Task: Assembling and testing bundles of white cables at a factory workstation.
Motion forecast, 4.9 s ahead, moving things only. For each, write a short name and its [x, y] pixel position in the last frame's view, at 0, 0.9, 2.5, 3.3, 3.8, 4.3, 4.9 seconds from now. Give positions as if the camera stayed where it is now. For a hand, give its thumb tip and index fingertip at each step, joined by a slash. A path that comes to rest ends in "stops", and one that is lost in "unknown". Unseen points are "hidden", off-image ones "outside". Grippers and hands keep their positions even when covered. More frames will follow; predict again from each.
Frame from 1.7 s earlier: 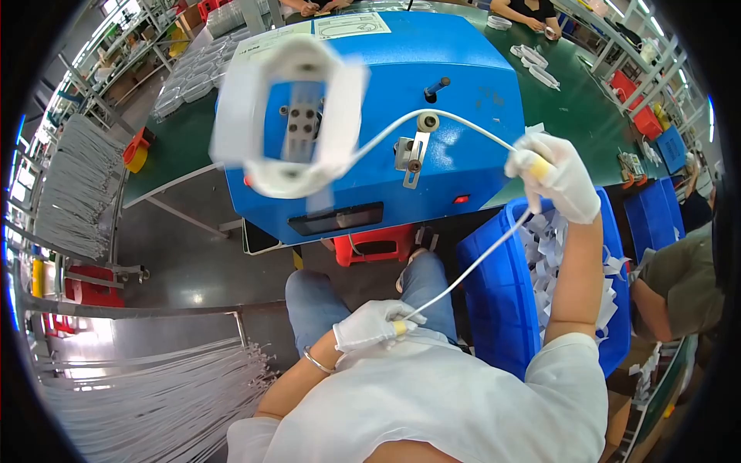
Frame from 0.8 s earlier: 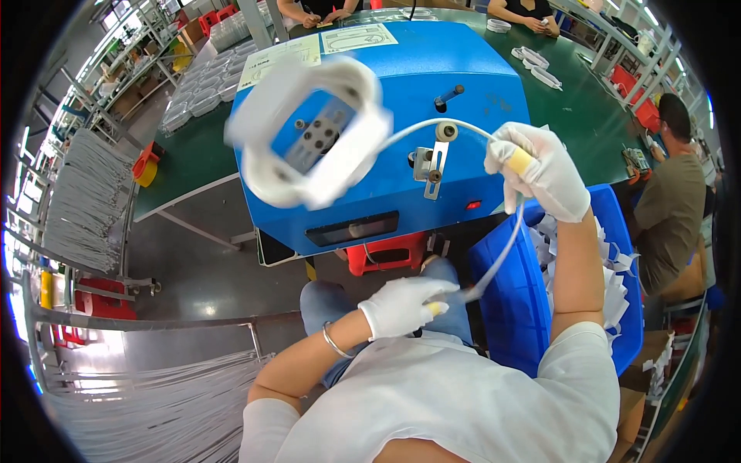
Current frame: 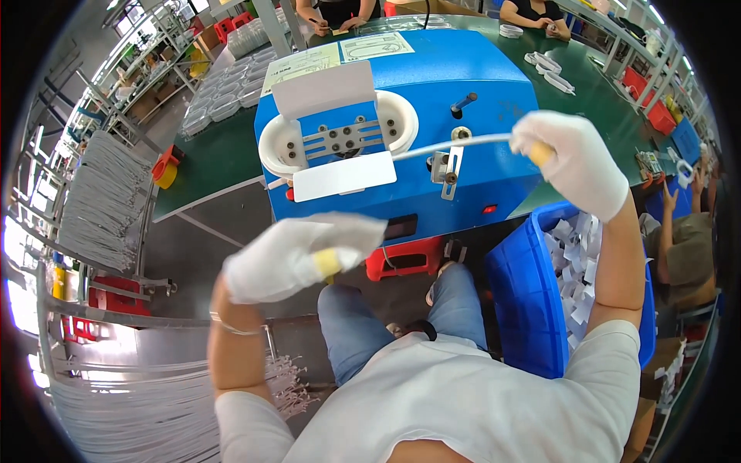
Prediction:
white cable: [399, 145] [420, 119] [453, 191] [464, 199] [291, 345] [410, 359] [437, 331]
left hand: [354, 260]/[368, 226] [281, 275]/[320, 240] [416, 344]/[427, 323] [442, 329]/[437, 326] [377, 322]/[372, 303] [302, 269]/[303, 254] [270, 192]/[266, 158]
right hand: [531, 153]/[527, 154] [459, 266]/[379, 271] [490, 249]/[423, 260] [498, 246]/[428, 236] [250, 383]/[235, 377] [429, 260]/[390, 255] [438, 151]/[412, 180]

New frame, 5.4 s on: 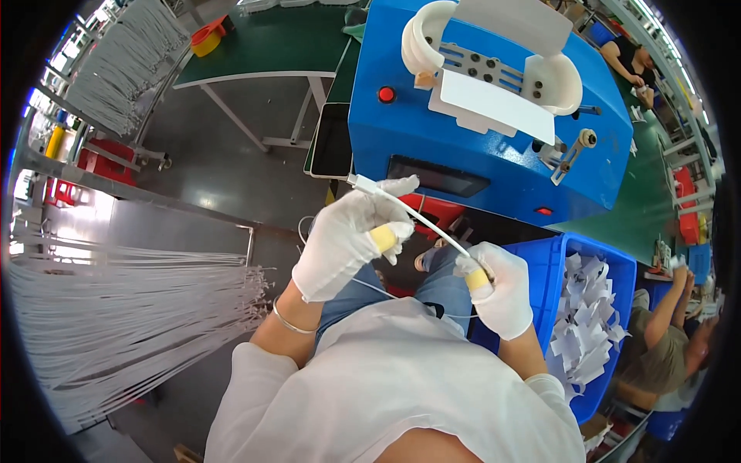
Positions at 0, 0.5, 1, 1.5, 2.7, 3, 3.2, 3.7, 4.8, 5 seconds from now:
white cable: [446, 238] [440, 233] [465, 307] [506, 283] [552, 232] [574, 244] [576, 256] [609, 201] [511, 124] [520, 113]
left hand: [402, 229]/[405, 219] [393, 218]/[391, 177] [367, 143]/[365, 140] [404, 57]/[396, 60] [394, 264]/[390, 261] [389, 272]/[389, 269] [394, 273]/[393, 270] [415, 286]/[415, 285] [409, 284]/[419, 262] [406, 190]/[427, 149]
right hand: [460, 260]/[462, 268] [465, 256]/[469, 255] [503, 249]/[498, 244] [601, 227]/[592, 237] [622, 134]/[617, 149] [654, 160]/[644, 171] [656, 190]/[648, 204] [629, 225]/[624, 242] [617, 195]/[607, 214] [611, 172]/[606, 178]

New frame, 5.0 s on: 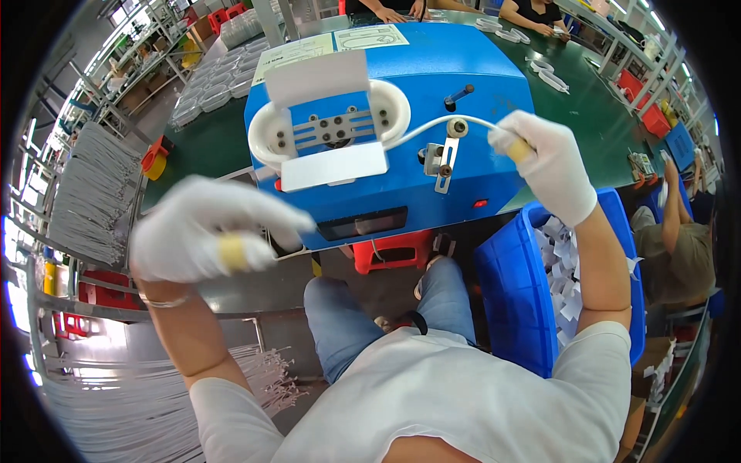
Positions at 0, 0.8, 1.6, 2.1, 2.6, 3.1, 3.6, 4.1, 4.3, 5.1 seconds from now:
white cable: [388, 139] [348, 127] [329, 126] [336, 115] [367, 107] [402, 60] [378, 98] [367, 106] [365, 110] [355, 98]
white paper cable sleeve: [328, 125] [328, 125] [329, 127] [334, 124] [353, 115] [388, 78] [369, 105] [366, 110] [365, 111] [358, 109]
left hand: [273, 264]/[293, 224] [336, 42]/[377, 39] [245, 97]/[267, 83] [285, 105]/[291, 80] [295, 101]/[296, 94] outside [318, 83]/[322, 65] [311, 96]/[313, 62] [308, 95]/[310, 74] [265, 158]/[257, 121]
right hand: [501, 137]/[501, 145] [376, 26]/[377, 20] [379, 80]/[347, 66] [380, 91]/[351, 77] [376, 82]/[362, 68] [360, 13]/[363, 32] [348, 78]/[339, 72] [355, 75]/[335, 71] [342, 80]/[330, 76] [337, 99]/[343, 73]

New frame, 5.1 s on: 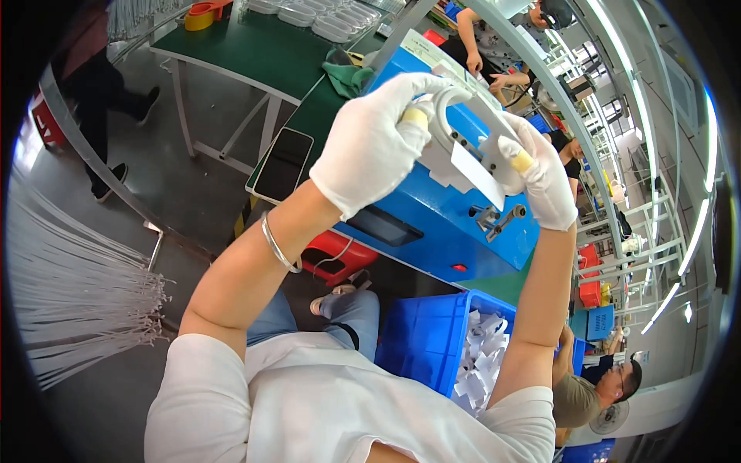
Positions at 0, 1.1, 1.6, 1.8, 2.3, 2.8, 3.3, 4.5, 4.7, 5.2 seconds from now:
white cable: [469, 133] [550, 231] [516, 257] [516, 257] [516, 257] [516, 257] hidden hidden hidden hidden
white paper cable sleeve: [475, 145] [550, 221] [520, 253] [520, 253] [520, 253] [520, 253] hidden hidden hidden hidden
white paper cable sleeve: hidden hidden hidden hidden [521, 301] [526, 151] [479, 142] stops
left hand: [410, 112]/[437, 84] [359, 333]/[375, 306] [320, 287]/[321, 275] [352, 279]/[353, 266] [503, 286]/[524, 250] [479, 100]/[496, 85] [441, 76]/[437, 68] unknown
right hand: [501, 136]/[490, 116] [562, 251]/[559, 249] [478, 335]/[485, 333] [509, 329]/[512, 325] [534, 259]/[526, 239] [561, 187]/[559, 163] [523, 166]/[508, 153] [540, 195]/[542, 169] [530, 191]/[529, 165] [494, 225]/[468, 167]

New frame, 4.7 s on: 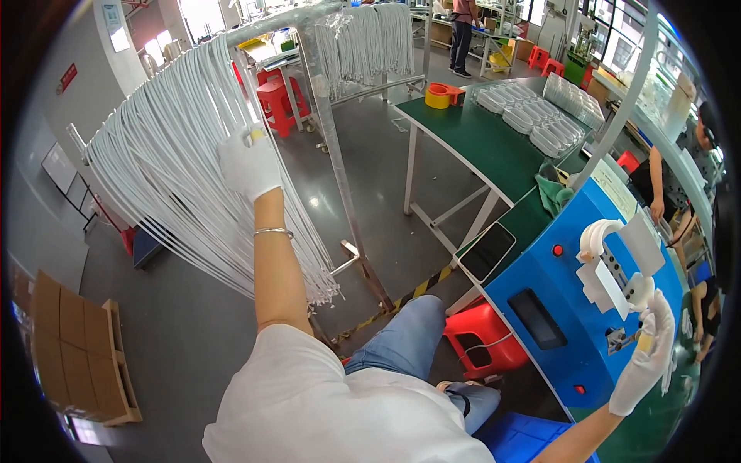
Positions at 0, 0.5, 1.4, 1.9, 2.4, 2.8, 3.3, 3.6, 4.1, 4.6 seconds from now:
white cable: hidden [419, 226] [540, 394] [536, 436] [571, 385] [533, 425] [557, 407] [565, 416] [601, 458] [636, 360]
left hand: [258, 127]/[241, 130] [464, 341]/[469, 346] [453, 258]/[445, 274] [554, 229]/[553, 244] [588, 226]/[579, 233] [581, 243]/[577, 236] [581, 241]/[576, 224] [548, 223]/[548, 204] [478, 384]/[491, 385] [456, 388]/[467, 380]
right hand: [651, 318]/[658, 296] [603, 312]/[602, 275] [601, 426]/[608, 414] [601, 425]/[592, 428] [630, 423]/[620, 426] [644, 427]/[637, 431] [671, 368]/[666, 370] [667, 395]/[662, 396] [651, 411]/[642, 417] [645, 381]/[635, 388]

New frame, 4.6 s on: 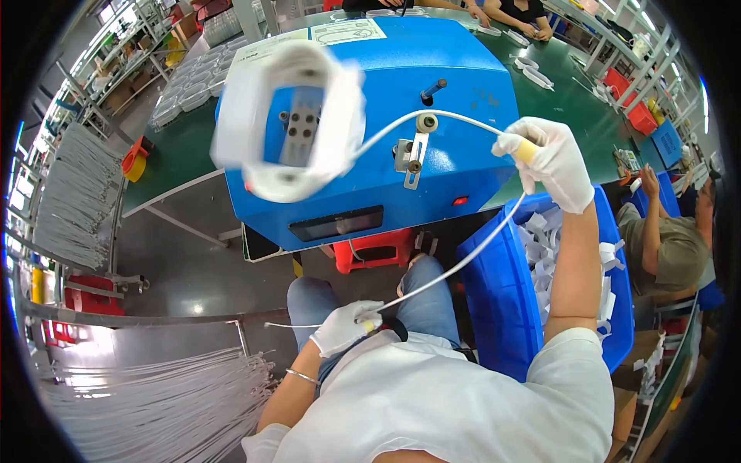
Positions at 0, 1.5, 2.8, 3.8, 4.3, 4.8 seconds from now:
white paper cable sleeve: [289, 119] [289, 119] [323, 115] [326, 108] [350, 124] [549, 129]
white cable: [475, 123] [308, 117] [336, 105] [327, 103] [310, 105] [548, 134]
left hand: [377, 323]/[378, 304] [275, 63]/[290, 54] [268, 102]/[268, 76] [219, 154]/[222, 122] [300, 299]/[290, 137] [311, 263]/[289, 197]
right hand: [508, 134]/[507, 147] [325, 12]/outside [307, 76]/[286, 67] [308, 90]/[297, 75] [393, 95]/[352, 50] [581, 170]/[579, 163]

